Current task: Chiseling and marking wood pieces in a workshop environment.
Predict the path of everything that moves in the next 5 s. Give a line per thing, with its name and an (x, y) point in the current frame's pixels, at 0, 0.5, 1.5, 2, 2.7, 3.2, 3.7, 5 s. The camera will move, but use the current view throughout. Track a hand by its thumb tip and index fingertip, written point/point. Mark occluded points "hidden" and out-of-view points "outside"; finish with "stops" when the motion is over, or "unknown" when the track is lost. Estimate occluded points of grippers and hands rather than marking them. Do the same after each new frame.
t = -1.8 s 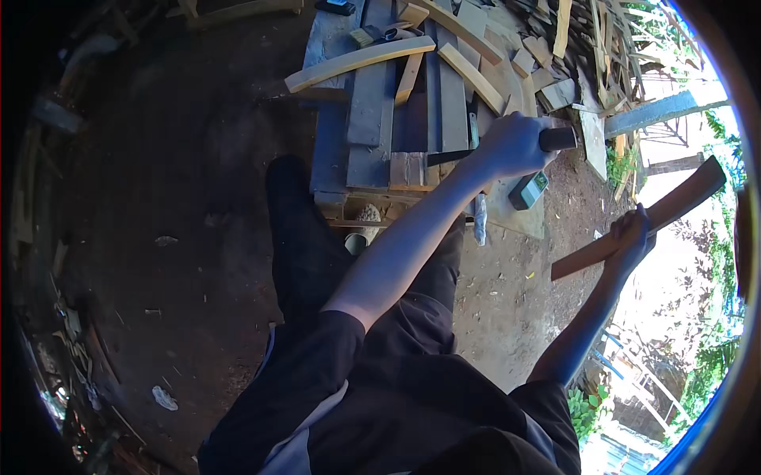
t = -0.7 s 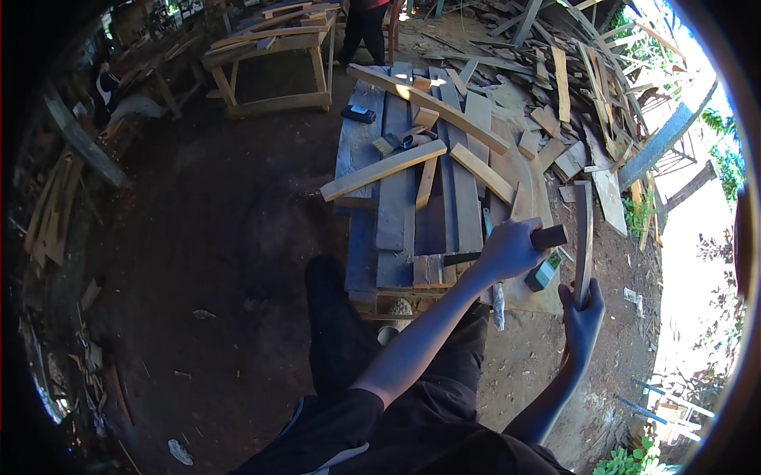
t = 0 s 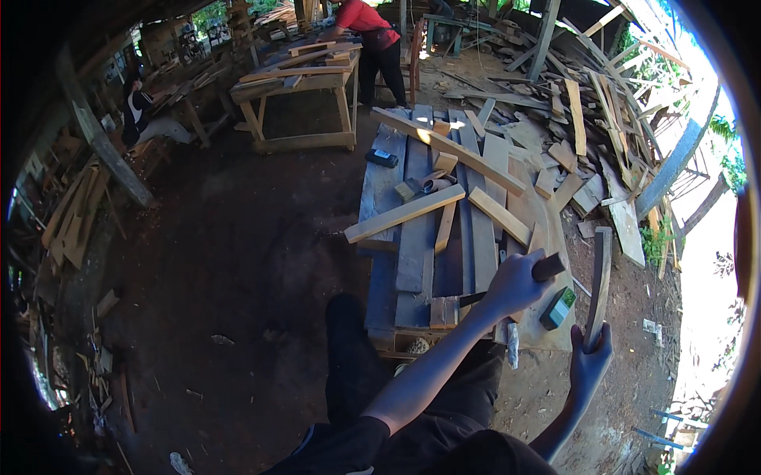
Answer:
chisel with round wooden handle: (545, 268) (540, 267) (544, 268) (556, 277) (561, 266) (562, 256) (553, 248) (580, 284)
curved wooden stick: (597, 311) (602, 311) (582, 296) (609, 302) (620, 323) (608, 316) (612, 277) (647, 315)
left hand: (553, 279)/(541, 271) (549, 273)/(538, 268) (554, 277)/(541, 269) (559, 288)/(549, 277) (561, 277)/(552, 268) (563, 268)/(555, 259) (555, 263)/(550, 253) (574, 295)/(573, 283)
right hand: (578, 327)/(588, 334) (580, 325)/(589, 338) (580, 318)/(590, 314) (600, 312)/(606, 310) (604, 321)/(606, 325) (592, 319)/(596, 324) (605, 284)/(608, 286) (642, 306)/(640, 313)

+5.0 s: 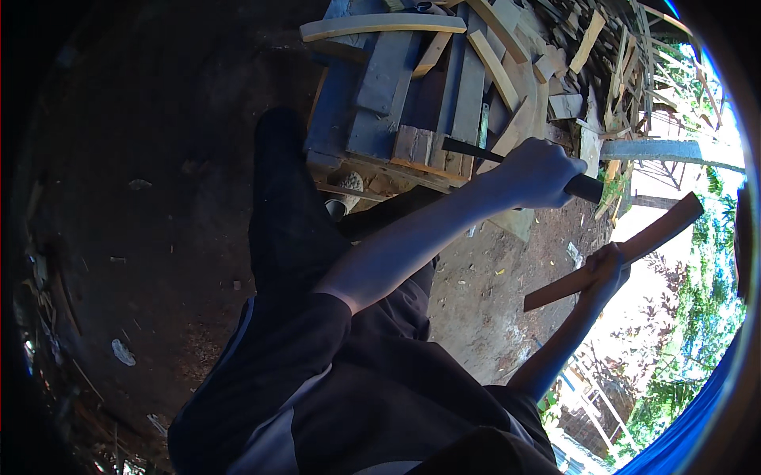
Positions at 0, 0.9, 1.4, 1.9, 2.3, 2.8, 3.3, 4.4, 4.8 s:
chisel with round wooden handle: (578, 185) (578, 159) (576, 164) (573, 165) (577, 172) (574, 173) (572, 174) (569, 183) (553, 196)
curved wooden stick: (618, 255) (635, 244) (627, 240) (608, 242) (600, 259) (591, 264) (601, 288) (602, 309) (563, 269)
left hand: (567, 192)/(570, 179) (569, 172)/(566, 158) (566, 176)/(564, 163) (562, 177)/(560, 163) (566, 187)/(564, 173) (561, 184)/(561, 172) (560, 185)/(560, 173) (552, 195)/(553, 185) (538, 196)/(538, 186)
right hand: (617, 244)/(612, 248) (632, 230)/(627, 238) (624, 228)/(619, 228) (601, 232)/(597, 239) (597, 248)/(589, 250) (589, 242)/(583, 249) (620, 276)/(611, 280) (602, 281)/(594, 288) (549, 264)/(551, 271)

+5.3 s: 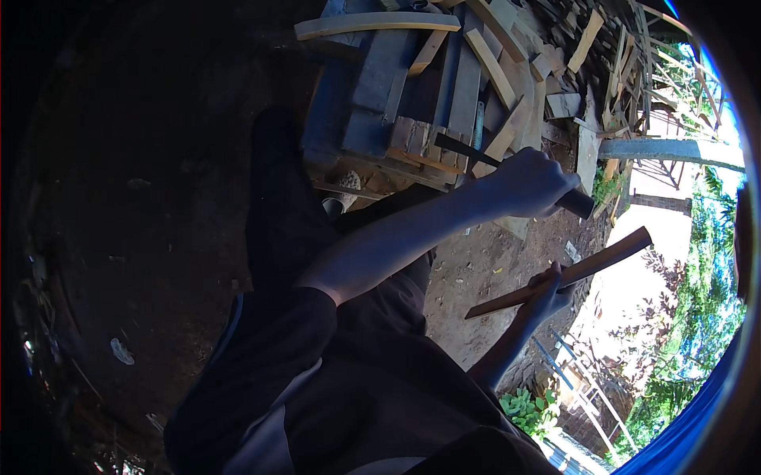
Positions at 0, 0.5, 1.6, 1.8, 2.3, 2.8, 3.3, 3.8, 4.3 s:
chisel with round wooden handle: (572, 201) (566, 184) (570, 183) (568, 180) (564, 186) (564, 200) (565, 187) (568, 178) (571, 177)
curved wooden stick: (562, 278) (558, 270) (588, 277) (570, 248) (561, 246) (582, 277) (574, 270) (597, 264) (627, 278)
left hand: (553, 202)/(557, 189) (553, 194)/(557, 177) (556, 191)/(557, 180) (553, 187)/(555, 175) (549, 194)/(550, 183) (548, 203)/(550, 192) (553, 196)/(555, 183) (559, 192)/(558, 177) (565, 193)/(560, 181)
right hand: (556, 263)/(557, 267) (548, 257)/(551, 262) (595, 259)/(593, 263) (550, 245)/(552, 251) (553, 243)/(550, 255) (592, 261)/(588, 264) (570, 254)/(566, 262) (596, 251)/(592, 260) (620, 263)/(611, 261)

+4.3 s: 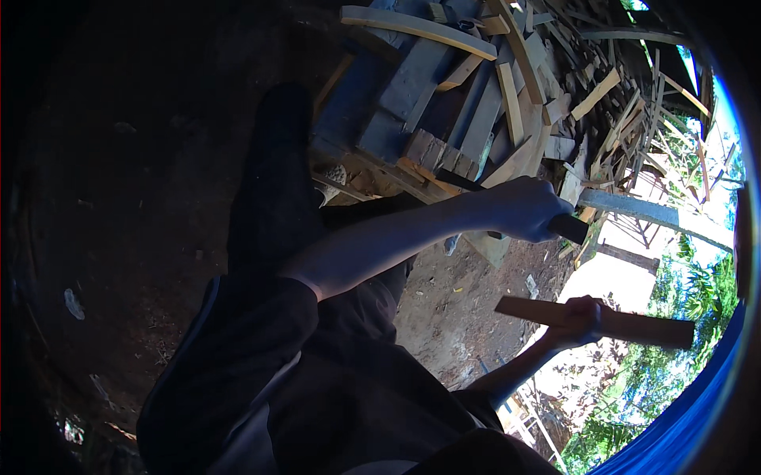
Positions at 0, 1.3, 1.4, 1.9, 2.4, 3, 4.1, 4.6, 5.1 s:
chisel with round wooden handle: (564, 226) (543, 234) (533, 237) (550, 238) (561, 225) (549, 229) (568, 202) (574, 192) (571, 196)
curved wooden stick: (592, 322) (533, 308) (528, 292) (536, 306) (557, 280) (562, 304) (525, 293) (599, 309) (620, 285)
left hand: (555, 238)/(552, 227) (530, 234)/(531, 228) (519, 237)/(519, 232) (533, 237)/(537, 229) (546, 234)/(547, 225) (535, 226)/(537, 216) (559, 213)/(556, 199) (563, 205)/(561, 195) (559, 204)/(558, 196)
right hand: (588, 307)/(580, 304) (538, 293)/(529, 298) (514, 288)/(511, 297) (534, 291)/(533, 300) (541, 278)/(544, 284) (565, 285)/(557, 294) (517, 280)/(516, 286) (606, 292)/(592, 298) (615, 270)/(609, 275)

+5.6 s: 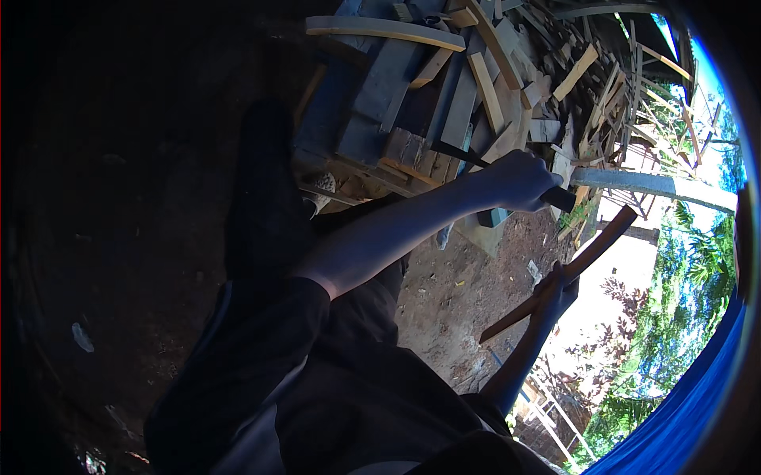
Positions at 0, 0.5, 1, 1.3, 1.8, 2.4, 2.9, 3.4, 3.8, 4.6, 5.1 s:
chisel with round wooden handle: (554, 197) (553, 130) (503, 74) (499, 76) (479, 98) (493, 96) (528, 123) (548, 173) (544, 179) (535, 192) (544, 200)
curved wooden stick: (564, 278) (570, 268) (567, 268) (616, 268) (569, 151) (624, 177) (624, 209) (590, 256) (557, 250) (544, 272) (501, 261)
left hand: (545, 205)/(543, 193) (559, 155)/(551, 142) (517, 104)/(504, 103) (519, 103)/(499, 106) (516, 111)/(506, 113) (515, 116)/(500, 116) (533, 142)/(529, 136) (540, 183)/(540, 172) (533, 189)/(533, 177) (526, 199)/(524, 187) (538, 210)/(534, 195)
right hand: (559, 261)/(558, 273) (561, 255)/(561, 262) (557, 254)/(557, 263) (613, 248)/(608, 258) (584, 153)/(594, 130) (607, 154)/(616, 147) (610, 193)/(609, 200) (583, 234)/(577, 242) (548, 240)/(546, 251) (538, 253)/(537, 261) (490, 245)/(492, 255)

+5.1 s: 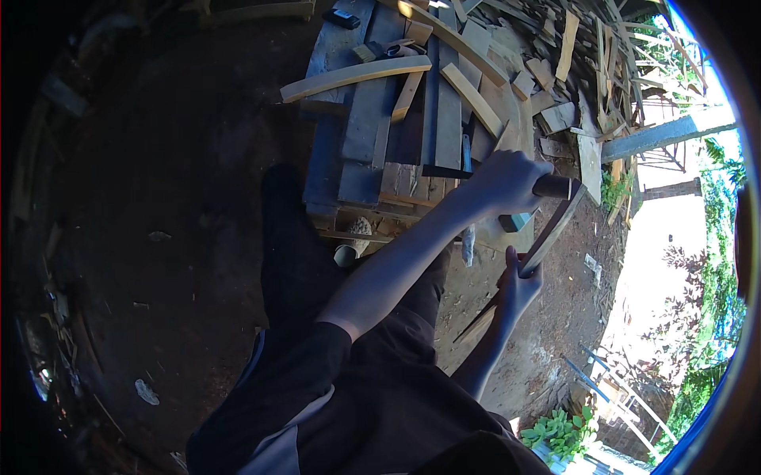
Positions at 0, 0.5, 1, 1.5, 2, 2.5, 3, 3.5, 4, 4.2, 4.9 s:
chisel with round wooden handle: (548, 186) (537, 148) (447, 78) (439, 84) (449, 89) (458, 94) (450, 97) (458, 98) (530, 141) (534, 143) (557, 165)
curved wooden stick: (529, 262) (527, 265) (503, 260) (502, 261) (529, 261) (515, 230) (604, 107) (624, 118) (624, 207) (600, 210) (569, 253)
left hand: (546, 198)/(537, 184) (539, 160)/(530, 151) (478, 93)/(463, 105) (476, 97)/(458, 107) unknown
right hand: (513, 249)/(520, 259) (510, 251)/(515, 261) (484, 255)/(495, 264) (483, 256)/(492, 266) (512, 247)/(516, 250) (490, 234)/(500, 237) (583, 105)/(603, 83) (592, 115)/(601, 101) (609, 207)/(611, 216) (584, 230)/(587, 236) (566, 252)/(563, 257)

